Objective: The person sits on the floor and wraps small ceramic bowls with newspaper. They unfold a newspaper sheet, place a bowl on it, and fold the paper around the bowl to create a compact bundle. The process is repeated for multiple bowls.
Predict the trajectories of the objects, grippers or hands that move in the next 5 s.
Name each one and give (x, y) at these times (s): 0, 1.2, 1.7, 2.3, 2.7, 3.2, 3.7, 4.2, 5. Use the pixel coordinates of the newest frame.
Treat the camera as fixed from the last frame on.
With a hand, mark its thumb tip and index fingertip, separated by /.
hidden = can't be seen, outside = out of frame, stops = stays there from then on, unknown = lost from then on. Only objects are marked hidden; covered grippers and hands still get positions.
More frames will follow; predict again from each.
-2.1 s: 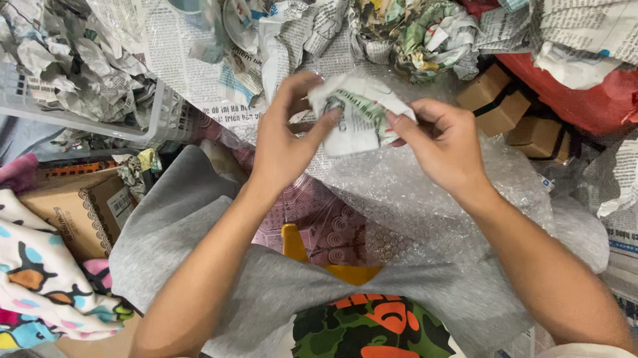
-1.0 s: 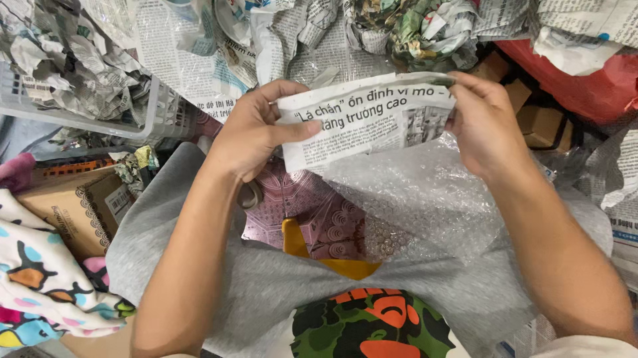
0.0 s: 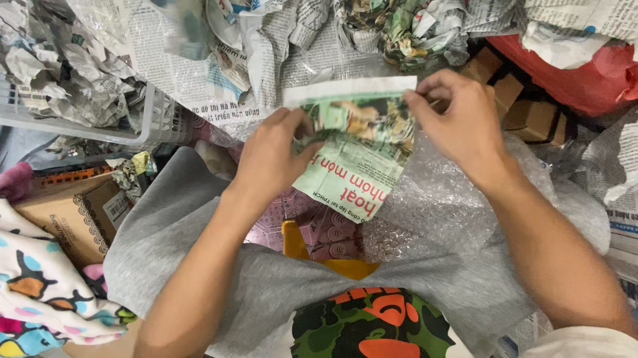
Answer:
newspaper sheet with green photo and red headline: (354, 144) (341, 113) (324, 119) (325, 120) (324, 121) (323, 122) (318, 111) stops
torn newspaper sheet with light blue panel: (560, 45) (560, 45) (560, 45) (560, 45) (560, 45) (560, 45) (560, 45) (560, 45) (416, 139)
left hand: (318, 147)/(305, 132) (363, 174)/(361, 117) (358, 160)/(353, 98) (362, 156)/(342, 97) (362, 154)/(339, 95) (363, 154)/(356, 101) (358, 152)/(384, 127) (477, 72)/(481, 65) (357, 148)/(341, 133)
right hand: (417, 101)/(420, 97) (404, 140)/(404, 106) (400, 191)/(406, 176) (415, 192)/(425, 171) (429, 172)/(430, 166) (429, 172)/(426, 166) (446, 186)/(423, 164) (438, 169)/(437, 160) (426, 172)/(428, 149)

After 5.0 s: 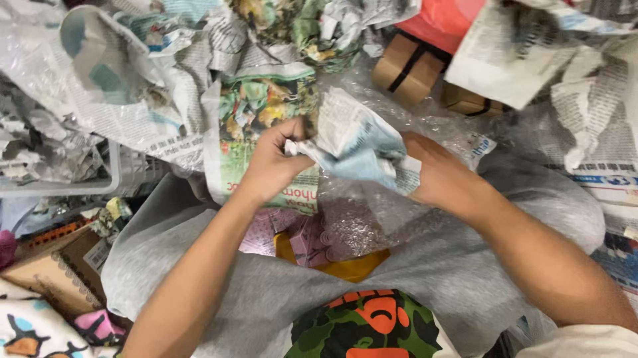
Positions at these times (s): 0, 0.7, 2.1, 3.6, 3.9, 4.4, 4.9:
torn newspaper sheet with light blue panel: (359, 144) (328, 160) (334, 124) (335, 167) (343, 141) (391, 145) (392, 145)
left hand: (312, 162)/(292, 151) (294, 175)/(296, 160) (303, 162)/(277, 109) (314, 174)/(306, 125) (298, 145)/(306, 138) (300, 146)/(308, 140) (272, 124)/(286, 119)
right hand: (379, 174)/(379, 151) (383, 181)/(373, 154) (377, 104)/(377, 79) (370, 135)/(372, 117) (409, 91)/(395, 84) (460, 46)/(433, 58) (425, 107)/(424, 87)

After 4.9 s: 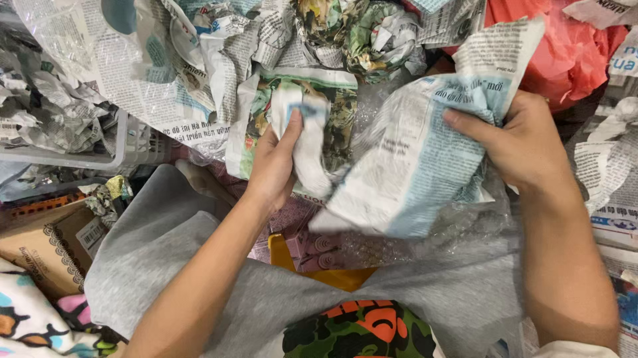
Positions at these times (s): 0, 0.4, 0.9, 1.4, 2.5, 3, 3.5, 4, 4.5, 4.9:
torn newspaper sheet with light blue panel: (424, 154) (442, 164) (431, 142) (432, 165) (375, 140) (370, 127) (361, 129) (351, 126) (355, 114) (354, 130)
left hand: (295, 118)/(307, 116) (294, 115)/(305, 136) (196, 109)/(252, 152) (339, 195)/(339, 144) (307, 129)/(306, 132) (297, 108)/(302, 109) (292, 94)/(295, 90) (278, 93)/(278, 92) (322, 145)/(329, 119) (345, 159)/(338, 111)
right hand: (451, 122)/(452, 103) (488, 133)/(482, 102) (495, 123)/(492, 93) (481, 142)/(467, 120) (428, 119)/(510, 42) (334, 224)/(309, 176) (340, 198)/(323, 177) (342, 211)/(321, 175) (352, 207)/(330, 166) (368, 155)/(374, 104)

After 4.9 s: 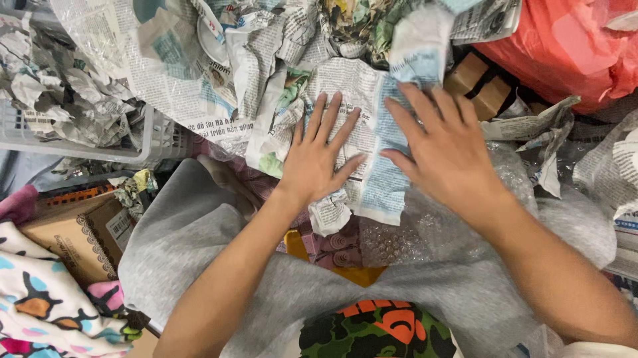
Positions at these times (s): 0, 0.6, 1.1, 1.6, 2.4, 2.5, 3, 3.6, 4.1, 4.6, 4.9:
newspaper sheet with green photo and red headline: (279, 114) (279, 114) (279, 114) (279, 114) (279, 114) (279, 114) (279, 114) (279, 114) (279, 114) (279, 114) (287, 143)
torn newspaper sheet with light blue panel: (374, 134) (344, 135) (344, 152) (354, 152) (354, 152) (354, 152) (354, 152) (354, 152) (374, 164) (374, 160) (373, 157)
small light blue ceramic cup: (150, 6) (150, 6) (150, 6) (150, 6) (107, 48) (215, 60) (336, 131) (346, 136) (345, 141) (345, 141) (341, 138)
left hand: (362, 159)/(355, 110) (366, 177)/(357, 111) (329, 128)/(329, 100) (140, 56)/(116, 17) (147, 90)/(130, 75) (220, 115)/(209, 100) (327, 165)/(322, 151) (320, 169)/(308, 115) (286, 168)/(235, 153) (317, 182)/(297, 160) (315, 173)/(311, 159)
right hand: (385, 156)/(393, 104) (331, 201)/(362, 105) (327, 200)/(362, 108) (329, 201)/(362, 108) (330, 193)/(364, 103) (331, 194)/(364, 104) (340, 181)/(390, 86) (344, 177)/(359, 98) (346, 182)/(360, 108) (346, 182)/(357, 107) (344, 177)/(353, 103)

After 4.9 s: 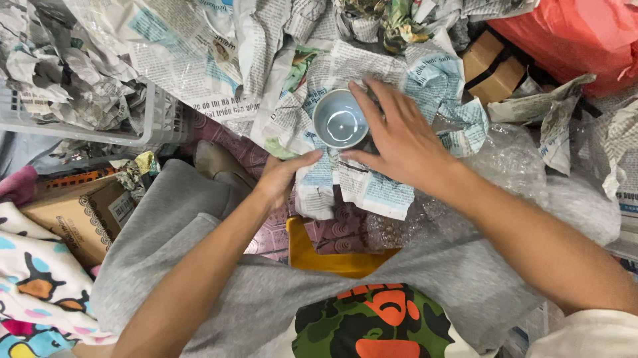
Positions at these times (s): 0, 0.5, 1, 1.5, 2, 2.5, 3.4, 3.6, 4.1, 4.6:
newspaper sheet with green photo and red headline: (281, 109) (286, 139) (290, 98) (301, 72) (307, 77) (322, 63) (274, 65) (250, 69) (283, 74) (292, 76)
torn newspaper sheet with light blue panel: (374, 139) (385, 132) (385, 113) (383, 95) (380, 99) (390, 114) (342, 121) (324, 115) (326, 102) (334, 125)
small light blue ceramic cup: (341, 118) (337, 119) (337, 119) (332, 121) (336, 113) (332, 128) (327, 134) (323, 132) (325, 124) (325, 147)
left hand: (315, 156)/(312, 144) (311, 169)/(306, 159) (324, 151)/(309, 137) (311, 180)/(334, 129) (341, 162)/(333, 139) (340, 138)/(323, 108) (334, 163)/(328, 120) (336, 161)/(325, 111) (305, 121)/(283, 130) (326, 142)/(331, 125)
right hand: (344, 159)/(355, 83) (423, 155)/(396, 144) (369, 185)/(364, 166) (362, 141)/(364, 105) (376, 141)/(384, 77) (430, 132)/(409, 118) (348, 146)/(353, 118) (347, 149)/(340, 130) (346, 153)/(330, 135) (350, 178)/(338, 171)

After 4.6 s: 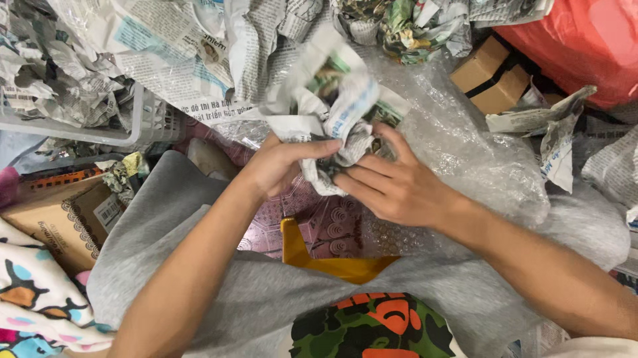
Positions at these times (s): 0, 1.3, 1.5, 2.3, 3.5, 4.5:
newspaper sheet with green photo and red headline: (329, 114) (349, 140) (343, 148) (343, 157) (361, 157) (376, 130)
torn newspaper sheet with light blue panel: (341, 134) (366, 155) (358, 151) (349, 157) (361, 157) (376, 130)
small light blue ceramic cup: (329, 154) (344, 153) (343, 154) (341, 159) (361, 157) (376, 130)
left hand: (329, 148)/(334, 130) (333, 147)/(335, 91) (330, 146)/(348, 108) (327, 151)/(341, 133) (338, 109)/(346, 129) (352, 89)/(357, 107)
right hand: (354, 184)/(341, 177) (395, 174)/(395, 130) (380, 148)/(378, 124) (357, 157)/(349, 108) (366, 145)/(368, 119) (382, 81)/(377, 106)

